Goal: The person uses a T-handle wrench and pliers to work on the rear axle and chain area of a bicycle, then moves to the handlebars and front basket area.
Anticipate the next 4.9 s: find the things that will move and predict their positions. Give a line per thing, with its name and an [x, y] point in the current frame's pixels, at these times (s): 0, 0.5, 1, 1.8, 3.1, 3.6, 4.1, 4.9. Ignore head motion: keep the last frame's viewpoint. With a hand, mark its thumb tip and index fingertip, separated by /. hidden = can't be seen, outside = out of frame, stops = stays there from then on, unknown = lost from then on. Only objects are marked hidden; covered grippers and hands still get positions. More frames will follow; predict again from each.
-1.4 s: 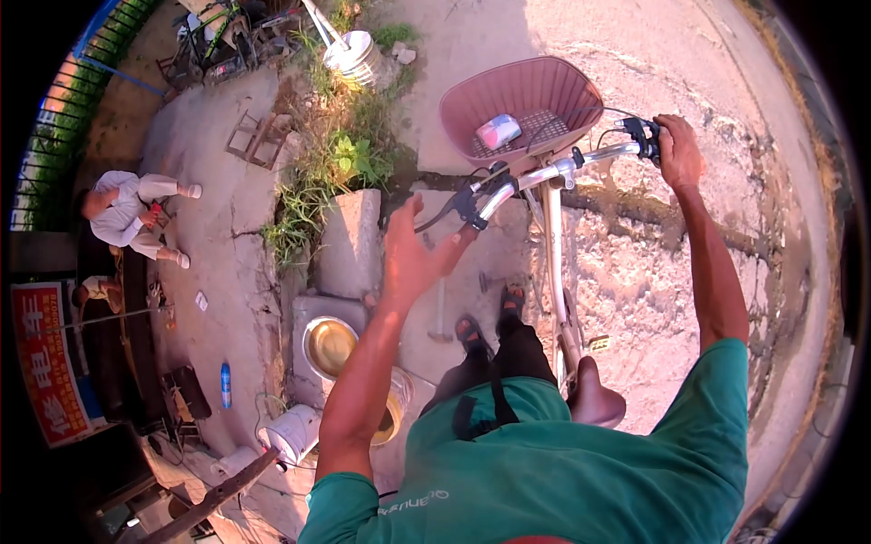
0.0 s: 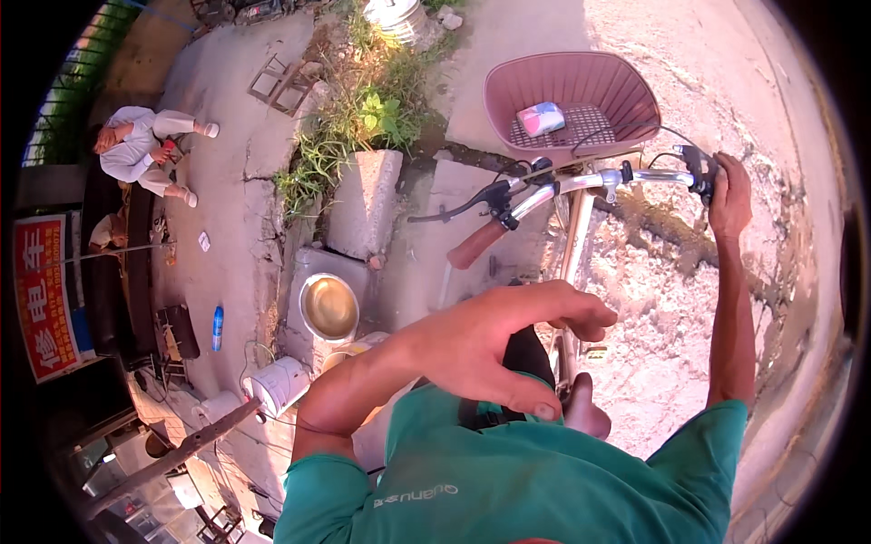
bicycle with pink basket: [572, 272] [608, 238] [589, 216] [570, 252] [544, 333] [547, 362] [551, 379] [543, 361]
left hand: [540, 424]/[601, 316] [499, 182]/[496, 162] [323, 61]/[374, 65] [231, 174]/[276, 161] [344, 436]/[341, 440] [364, 421]/[367, 420] [402, 444]/[403, 443] [390, 443]/[391, 444]
right hand: [723, 170]/[720, 154] [720, 176]/[720, 159] [723, 170]/[720, 159] [725, 180]/[725, 161] [585, 381]/[605, 376] [586, 381]/[605, 377] [581, 383]/[601, 376] [586, 379]/[609, 372]

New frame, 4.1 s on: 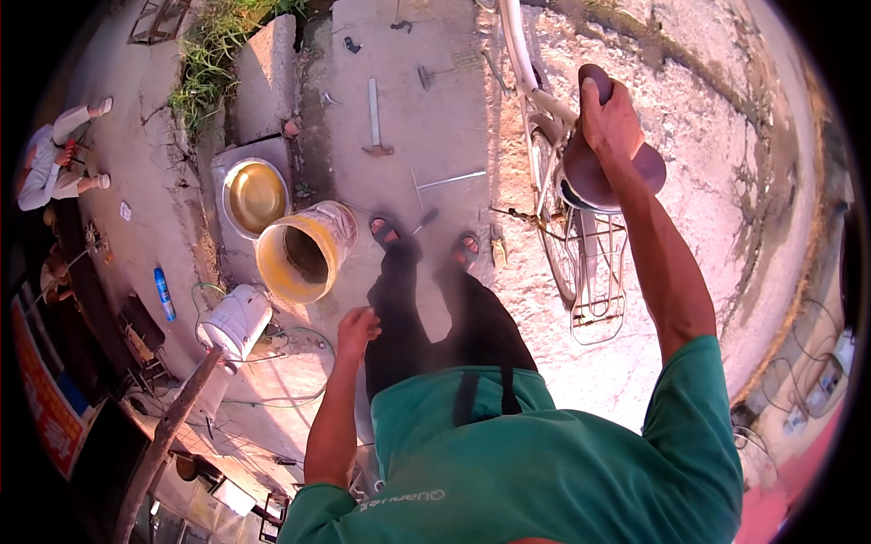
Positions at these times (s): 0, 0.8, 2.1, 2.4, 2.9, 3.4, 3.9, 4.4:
bicycle with pink basket: [542, 106] [519, 93] [563, 71] stops
left hand: [370, 311]/[372, 311] [357, 321]/[360, 322] [368, 370]/[372, 367] [361, 361]/[362, 357] [354, 352]/[355, 348] [356, 352]/[356, 346] stops
right hand: [590, 81]/[611, 84] [593, 82]/[620, 83] [546, 171]/[555, 142] [471, 363]/[477, 339] [488, 345]/[489, 339] [488, 360]/[487, 351] stops

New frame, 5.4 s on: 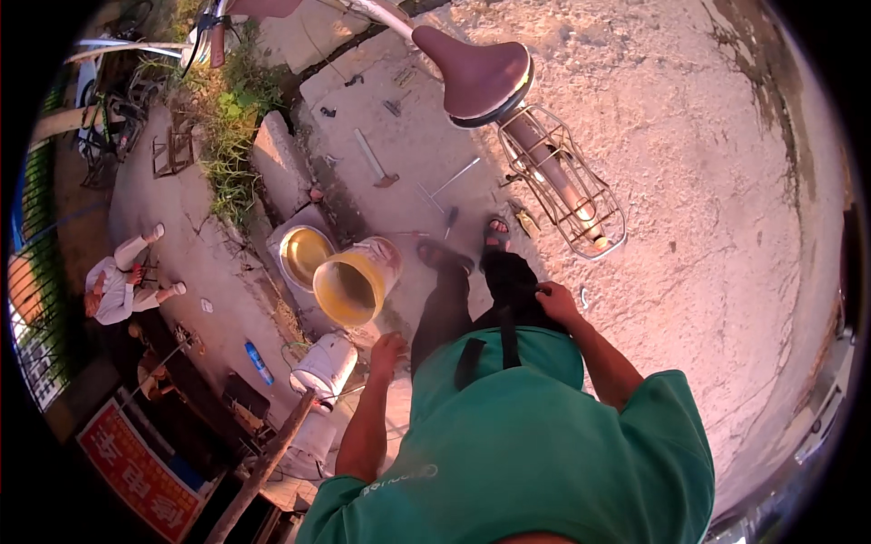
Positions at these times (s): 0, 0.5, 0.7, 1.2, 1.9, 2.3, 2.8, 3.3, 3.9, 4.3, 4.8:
small thin metal tool: hidden hidden hidden hidden hidden hidden hidden hidden [342, 366] [325, 323] [289, 202]
left hand: [397, 336]/[399, 333] [413, 367]/[416, 365] [431, 386]/[435, 383] [437, 379]/[437, 372] [413, 410]/[415, 409] [346, 394]/[348, 392] [328, 383]/[332, 383] [320, 382]/[325, 382] [341, 371]/[339, 367] [330, 313]/[328, 307] [289, 210]/[291, 204]
right hand: [536, 296]/[537, 288] [545, 273]/[544, 266] [540, 261]/[538, 255] [540, 232]/[540, 234] [446, 224]/[448, 222] [504, 308]/[506, 312] [439, 342]/[441, 343] [430, 352]/[438, 349] [511, 333]/[517, 323] [408, 249]/[408, 239] [288, 208]/[291, 200]

